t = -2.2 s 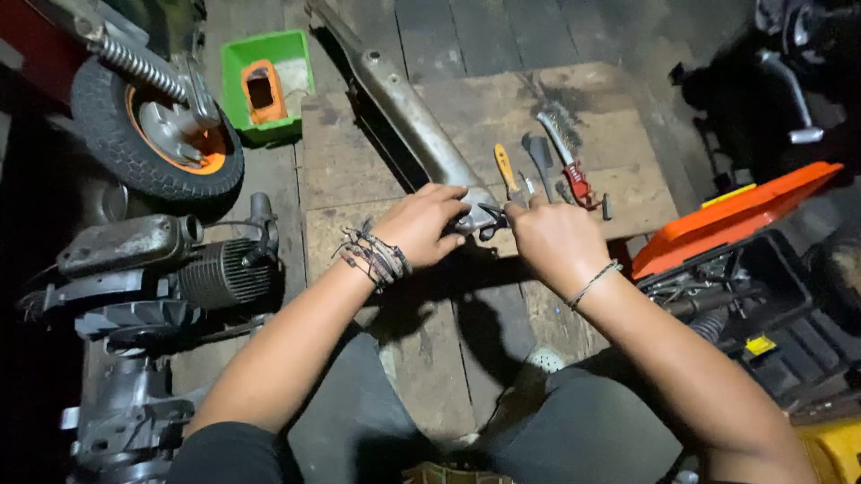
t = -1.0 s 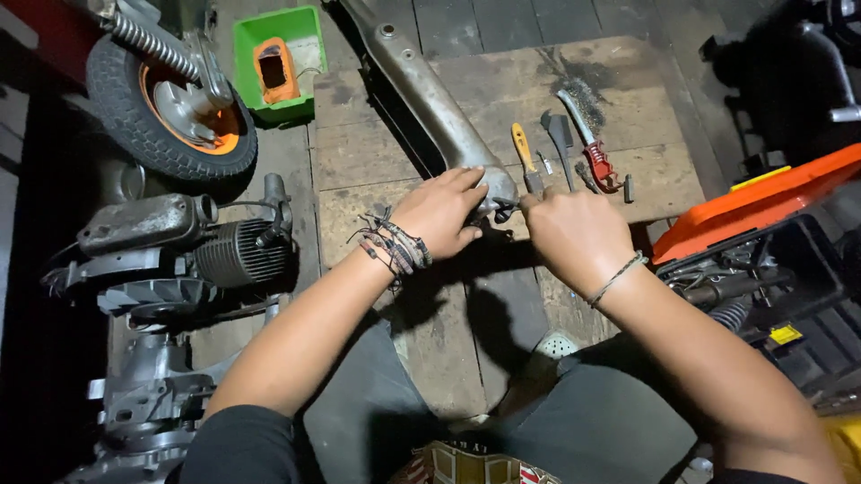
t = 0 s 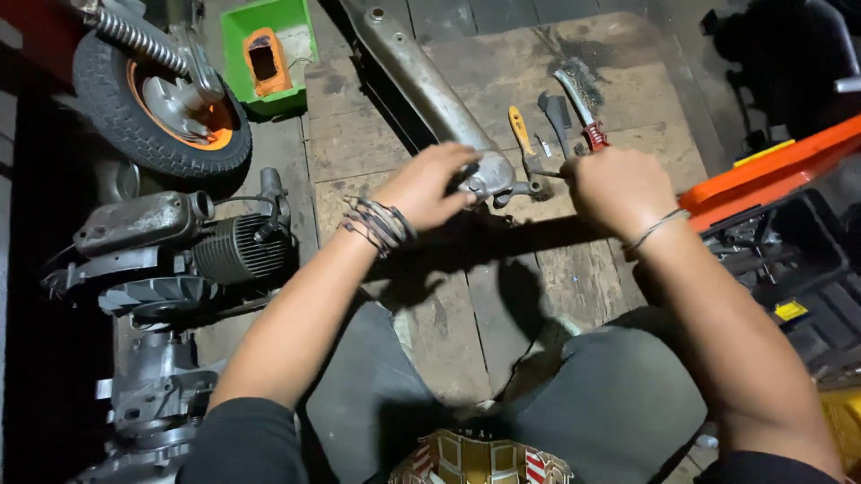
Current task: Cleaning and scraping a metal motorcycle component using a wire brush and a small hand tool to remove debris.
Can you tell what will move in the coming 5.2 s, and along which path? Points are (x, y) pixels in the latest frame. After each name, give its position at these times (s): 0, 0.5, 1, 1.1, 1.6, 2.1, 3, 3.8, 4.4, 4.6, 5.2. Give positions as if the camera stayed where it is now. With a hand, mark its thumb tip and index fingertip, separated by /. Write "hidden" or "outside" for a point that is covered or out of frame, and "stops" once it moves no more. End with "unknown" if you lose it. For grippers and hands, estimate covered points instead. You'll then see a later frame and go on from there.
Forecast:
black-handled screwdriver: (561, 175) (560, 197) (552, 177) (541, 182) (519, 192) (507, 194) (517, 196) (497, 209) (482, 232) (473, 258) (466, 251)
left hand: (473, 201)/(477, 161) (473, 190)/(478, 159) (444, 166)/(443, 154) (444, 170)/(442, 161) (456, 180)/(446, 164) (462, 183)/(446, 164) (462, 189)/(446, 165) (468, 193)/(468, 165) (466, 188)/(462, 169) (465, 189)/(460, 172) (461, 189)/(457, 174)
right hand: (580, 183)/(585, 189) (571, 202)/(562, 192) (555, 190)/(557, 165) (552, 194)/(546, 169) (534, 189)/(534, 195) (523, 192)/(530, 196) (532, 201)/(531, 197) (504, 243)/(498, 214) (480, 238)/(484, 209) (477, 238)/(480, 206) (472, 233)/(459, 215)

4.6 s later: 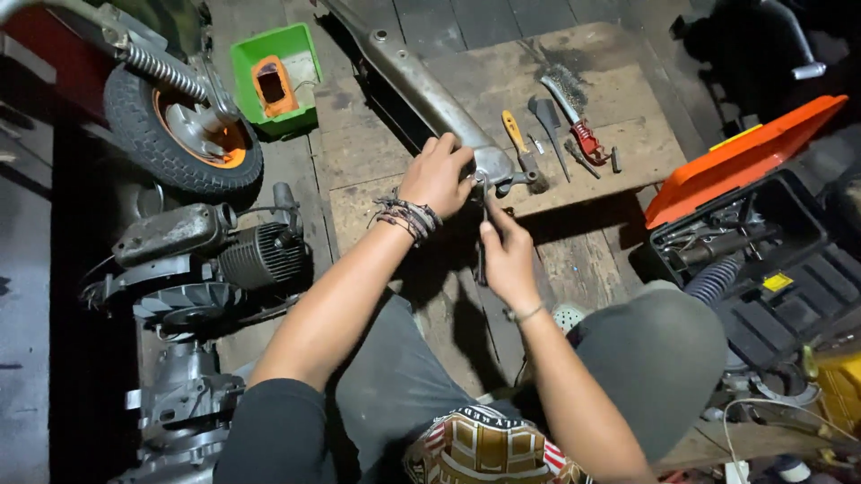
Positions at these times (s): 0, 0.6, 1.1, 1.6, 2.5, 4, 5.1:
left hand: (470, 184)/(465, 168) (467, 183)/(462, 170) (471, 184)/(463, 170) (469, 186)/(465, 169) (468, 184)/(465, 170) (468, 183)/(469, 165) (453, 180)/(450, 159)
right hand: (486, 221)/(486, 194) (480, 221)/(466, 206) (489, 214)/(480, 211) (501, 220)/(491, 217) (498, 224)/(488, 218) stops

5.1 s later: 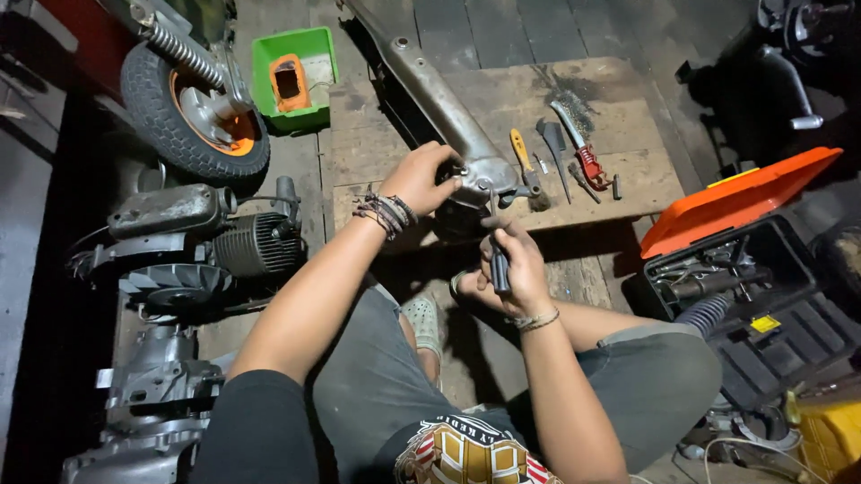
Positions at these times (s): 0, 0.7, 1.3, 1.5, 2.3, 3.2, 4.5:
black-handled screwdriver: (496, 245) (494, 236) (502, 241) (500, 236) (494, 234) (500, 245) (498, 205)
left hand: (459, 185)/(458, 165) (469, 197)/(463, 179) (474, 196)/(467, 175) (474, 196)/(467, 176) (474, 196)/(468, 175) (472, 193)/(467, 173) (474, 196)/(471, 181)
right hand: (500, 231)/(487, 221) (502, 220)/(497, 195) (508, 227)/(499, 199) (508, 223)/(497, 197) (505, 222)/(500, 198) (504, 231)/(502, 207) (510, 242)/(501, 205)

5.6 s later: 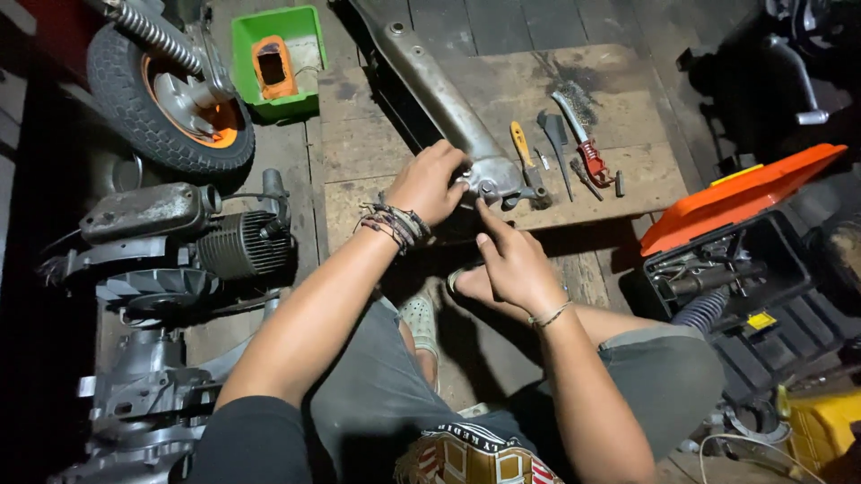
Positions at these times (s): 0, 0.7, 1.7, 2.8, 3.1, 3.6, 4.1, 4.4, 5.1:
black-handled screwdriver: hidden (476, 236) (482, 203) (494, 191) (493, 190) (497, 188) (497, 186) (494, 176) hidden
left hand: (465, 188)/(465, 166) (454, 176)/(455, 162) (458, 178)/(459, 167) (460, 183)/(458, 167) (458, 183)/(457, 167) (452, 180)/(452, 168) stops
right hand: (485, 237)/(479, 201) (486, 219)/(485, 200) (484, 224)/(467, 202) (511, 221)/(499, 204) (505, 215)/(499, 205) (511, 212)/(505, 203) (512, 215)/(504, 191) (505, 196)/(502, 188) (503, 234)/(489, 222)

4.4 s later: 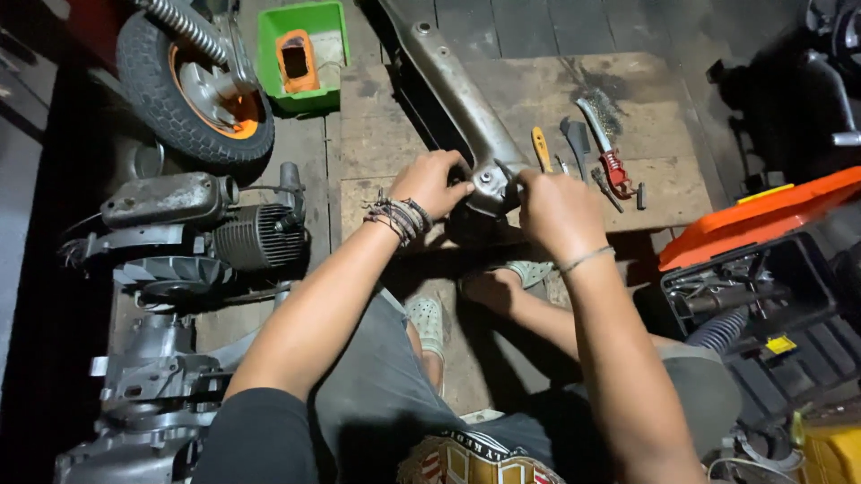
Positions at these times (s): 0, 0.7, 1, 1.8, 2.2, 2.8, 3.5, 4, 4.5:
black-handled screwdriver: (515, 183) hidden hidden hidden (511, 208) (518, 201) (549, 215) (565, 249) (556, 244)
left hand: (471, 187)/(462, 172) (467, 184)/(467, 174) (467, 186)/(467, 175) (469, 186)/(465, 174) (467, 189)/(467, 176) (470, 189)/(468, 175) (475, 192)/(477, 158) (502, 212)/(503, 191) (498, 210)/(502, 191)
right hand: (525, 203)/(522, 195) (522, 243)/(507, 229) (518, 231)/(509, 211) (521, 231)/(509, 211) (522, 236)/(513, 213) (531, 227)/(523, 208) (553, 235)/(550, 217) (568, 264)/(565, 236) (556, 254)/(557, 226)

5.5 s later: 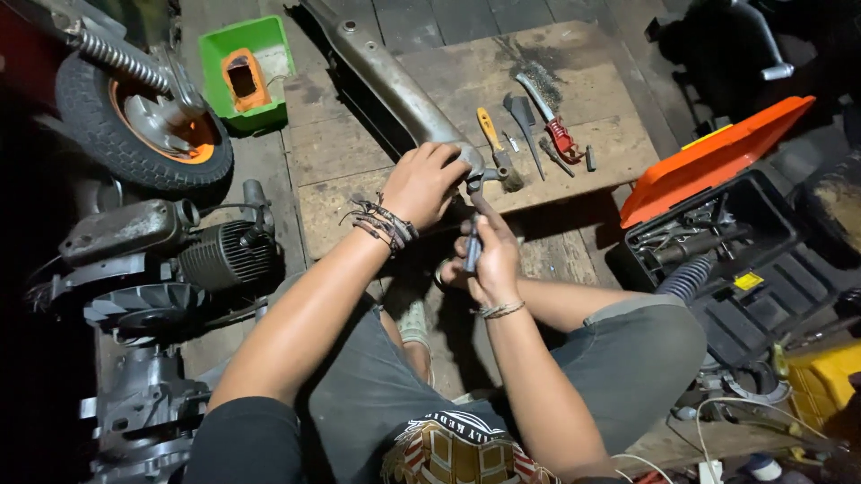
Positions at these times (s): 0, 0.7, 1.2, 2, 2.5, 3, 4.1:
long silver metal scooter fork: (406, 98) (405, 98) (403, 98) (400, 99) (386, 100) (386, 112) (382, 112)
black-handled screwdriver: (474, 234) (485, 223) (488, 224) (482, 223) (485, 230) (449, 233) (484, 160)
left hand: (454, 192)/(460, 171) (439, 176)/(443, 147) (437, 172)/(440, 145) (436, 176)/(437, 153) (434, 182)/(434, 149) (397, 182)/(394, 156) (397, 137)/(405, 155)
right hand: (481, 217)/(477, 199) (487, 230)/(481, 210) (490, 226)/(481, 216) (484, 224)/(474, 215) (489, 224)/(482, 218) (450, 212)/(440, 203) (467, 147)/(470, 134)

